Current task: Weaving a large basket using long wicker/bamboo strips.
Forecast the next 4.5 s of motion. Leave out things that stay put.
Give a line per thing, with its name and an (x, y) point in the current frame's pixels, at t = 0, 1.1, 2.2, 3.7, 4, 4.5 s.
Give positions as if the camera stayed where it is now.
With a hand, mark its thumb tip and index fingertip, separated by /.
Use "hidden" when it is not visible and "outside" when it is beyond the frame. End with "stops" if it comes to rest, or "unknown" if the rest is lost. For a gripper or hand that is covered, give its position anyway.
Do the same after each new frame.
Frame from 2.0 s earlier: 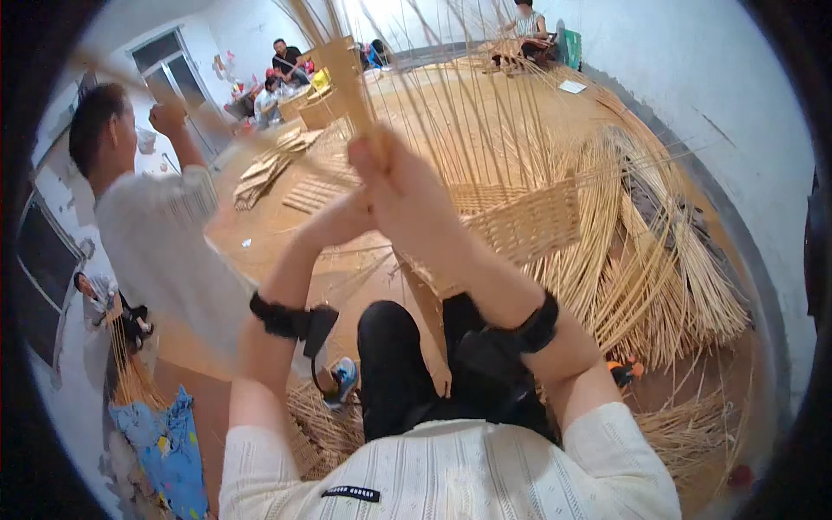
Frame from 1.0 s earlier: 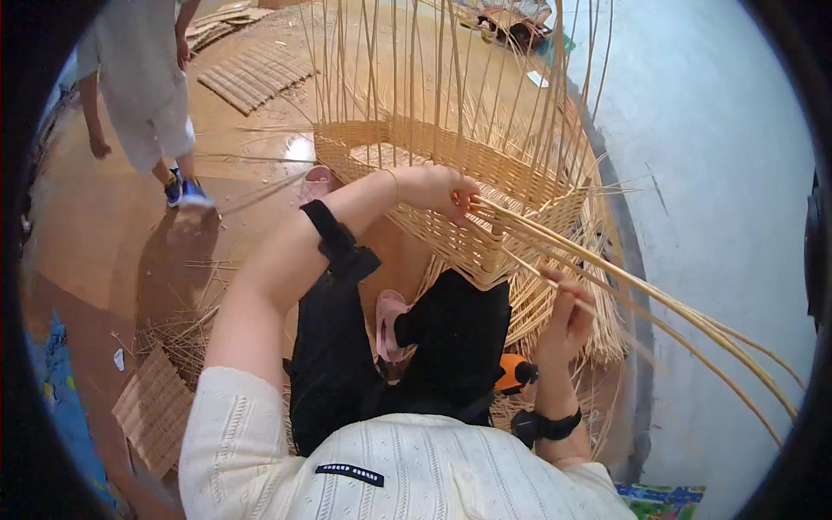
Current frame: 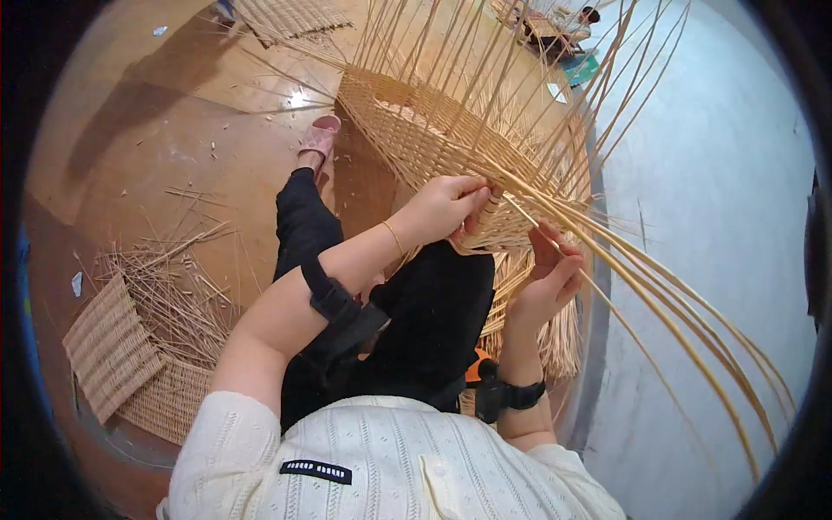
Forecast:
large rectangular wicker basket: (449, 153) (473, 167) (433, 152) (455, 161) (455, 155) (468, 153)
bunch of long wicker weaving strips: (637, 266) (108, 135) stops
left hand: (487, 198)/(490, 191) (412, 128)/(399, 142) (391, 139)/(370, 158) (513, 189)/(494, 178) (511, 185)/(490, 175) (552, 126)/(533, 162)
right hand: (582, 259)/(567, 236) (507, 153)/(484, 165) (549, 109)/(576, 93) (552, 207)/(554, 208) (546, 195)/(551, 186) (531, 211)/(530, 208)

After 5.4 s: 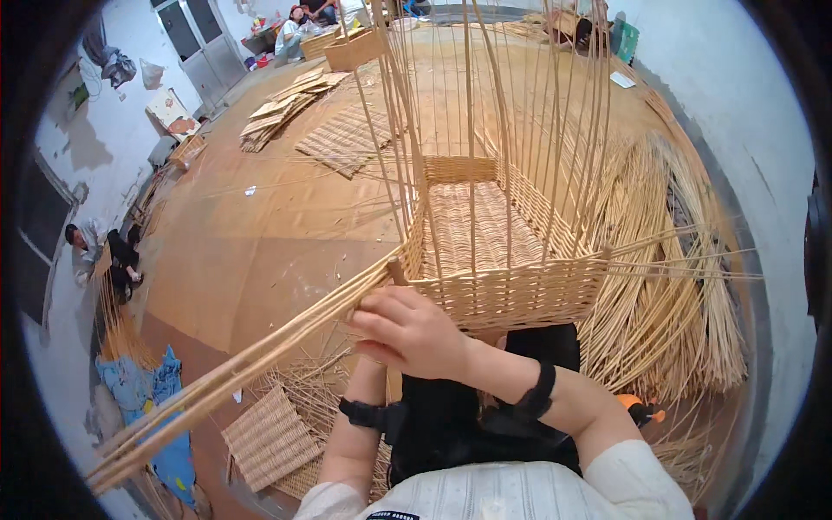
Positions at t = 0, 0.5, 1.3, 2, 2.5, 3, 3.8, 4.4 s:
large rectangular wicker basket: (487, 247) (483, 248) (495, 252) (461, 253) (487, 257) (490, 256) (489, 265) (488, 266)
bunch of long wicker weaving strips: (254, 361) (281, 345) (239, 358) stops
left hand: (396, 299)/(386, 272) (404, 305)/(381, 282) (409, 286)/(408, 271) (397, 272)/(401, 270) (439, 276)/(426, 273) (484, 255)/(473, 271) (542, 251)/(531, 262) (562, 237)/(537, 249)
right hand: (367, 346)/(361, 321) (354, 388)/(354, 356) (492, 239)/(466, 281) (514, 222)/(541, 180) (550, 265)/(561, 239) (521, 163)/(529, 127) (571, 210)/(571, 170) (637, 250)/(642, 243)

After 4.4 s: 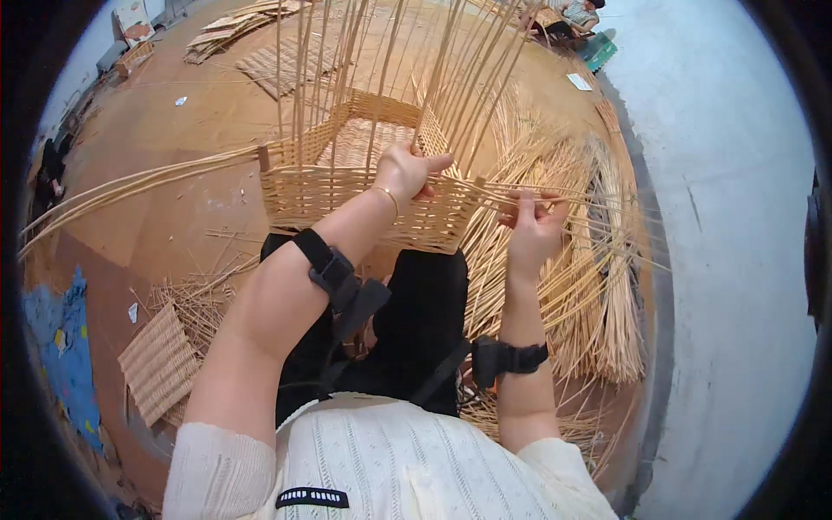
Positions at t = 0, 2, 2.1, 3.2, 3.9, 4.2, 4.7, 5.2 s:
large rectangular wicker basket: (370, 172) (525, 215) (528, 214) (457, 175) (441, 153) (443, 147) (449, 141) (456, 176)
bunch of long wicker weaving strips: (137, 182) (325, 276) (321, 280) hidden (121, 267) stops
left hand: (452, 160)/(423, 165) (444, 205)/(453, 196) (445, 202)/(453, 194) (425, 222)/(426, 187) (388, 205)/(382, 193) (392, 182)/(388, 181) (467, 179)/(468, 170) (418, 195)/(428, 181)
right hand: (530, 189)/(538, 187) (537, 160)/(527, 157) (547, 181)/(533, 176) (534, 262)/(475, 234) (402, 199)/(417, 197) (425, 200)/(446, 188) (422, 208)/(442, 182) (499, 183)/(483, 202)

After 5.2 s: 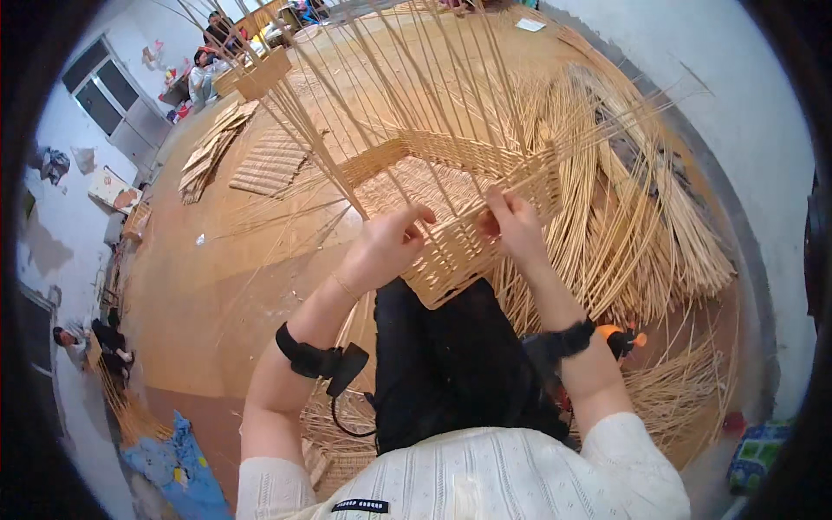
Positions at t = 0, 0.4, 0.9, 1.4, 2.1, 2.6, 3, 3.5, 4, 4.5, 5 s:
large rectangular wicker basket: (449, 208) (416, 241) (412, 256) (389, 250) (390, 253) (396, 244) (398, 242) (365, 242) (369, 231) (381, 234) (372, 245)
bunch of long wicker weaving strips: (208, 420) (208, 420) (208, 420) (208, 420) (208, 420) (208, 420) (208, 420) (203, 418) (185, 423) (192, 406) (192, 406)
left hand: (423, 245)/(426, 227) (360, 288)/(360, 272) (365, 273)/(355, 272) (376, 248)/(364, 242) (401, 241)/(394, 255) (461, 215)/(461, 222) (372, 284)/(370, 273) (303, 287)/(315, 281) (311, 291)/(312, 278) (324, 294)/(311, 276) (325, 277)/(329, 276)
right hand: (491, 191)/(489, 214) (416, 250)/(408, 259) (336, 193)/(307, 153) (445, 224)/(468, 178) (508, 196)/(522, 172) (498, 193)/(510, 188) (522, 194)/(527, 189) (352, 305)/(344, 295) (279, 392)/(269, 369) (384, 210)/(368, 249) (305, 198)/(296, 185)

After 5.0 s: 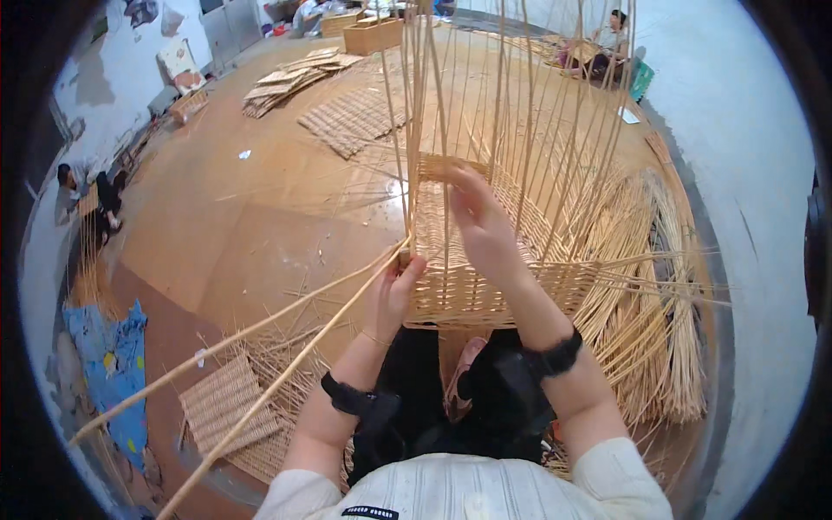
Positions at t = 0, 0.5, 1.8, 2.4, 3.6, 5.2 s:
large rectangular wicker basket: (481, 253) (481, 251) (497, 265) (493, 262) (482, 246) (501, 236)
bunch of long wicker weaving strips: (266, 344) (266, 344) (266, 344) (266, 344) (266, 344) (268, 431)
left hand: (421, 261)/(421, 261) (402, 266)/(388, 261) (494, 247)/(487, 245) (523, 259)/(516, 258) (548, 299)/(553, 264) (444, 279)/(443, 270)
right hand: (465, 183)/(456, 165) (522, 260)/(548, 224) (584, 262)/(569, 257) (595, 267)/(591, 263) (556, 262)/(550, 263) (328, 394)/(299, 350)

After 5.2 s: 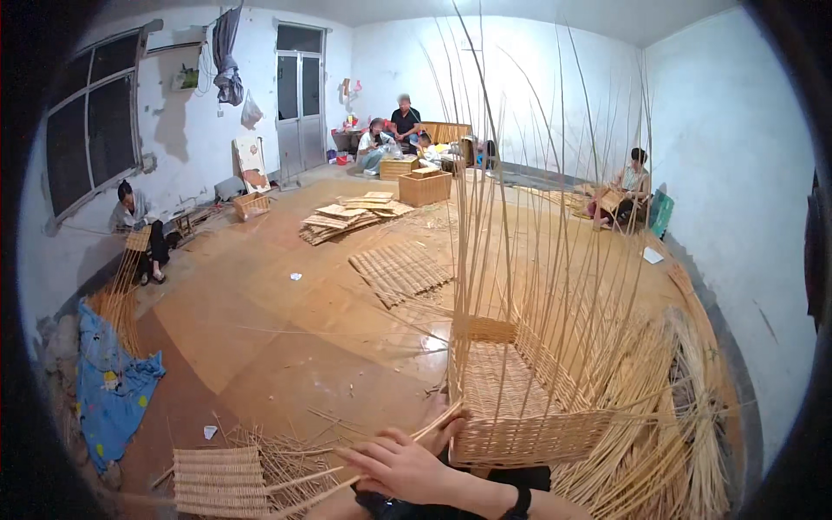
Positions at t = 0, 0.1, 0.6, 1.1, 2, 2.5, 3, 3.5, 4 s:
large rectangular wicker basket: (514, 393) (519, 403) (553, 426) (556, 424) (553, 420) (536, 416) (553, 415) (557, 407) (532, 393)
bunch of long wicker weaving strips: (318, 484) (311, 455) (687, 469) (667, 506) (643, 519) outside (657, 503) (648, 507) hidden
left hand: (463, 423)/(464, 417) (472, 421)/(476, 409) (568, 461)/(580, 437) (576, 421)/(590, 408) (561, 438)/(558, 429) (640, 478)/(654, 445) (562, 452)/(566, 433) (558, 461)/(567, 452) (550, 461)/(560, 457)
right hand: (362, 479)/(350, 445) (367, 468)/(365, 446) (671, 438)/(666, 430) (611, 471)/(614, 458) (622, 459)/(616, 452) (607, 457)/(611, 449) (596, 461)/(584, 454) (602, 482)/(590, 472) (546, 471)/(556, 468)

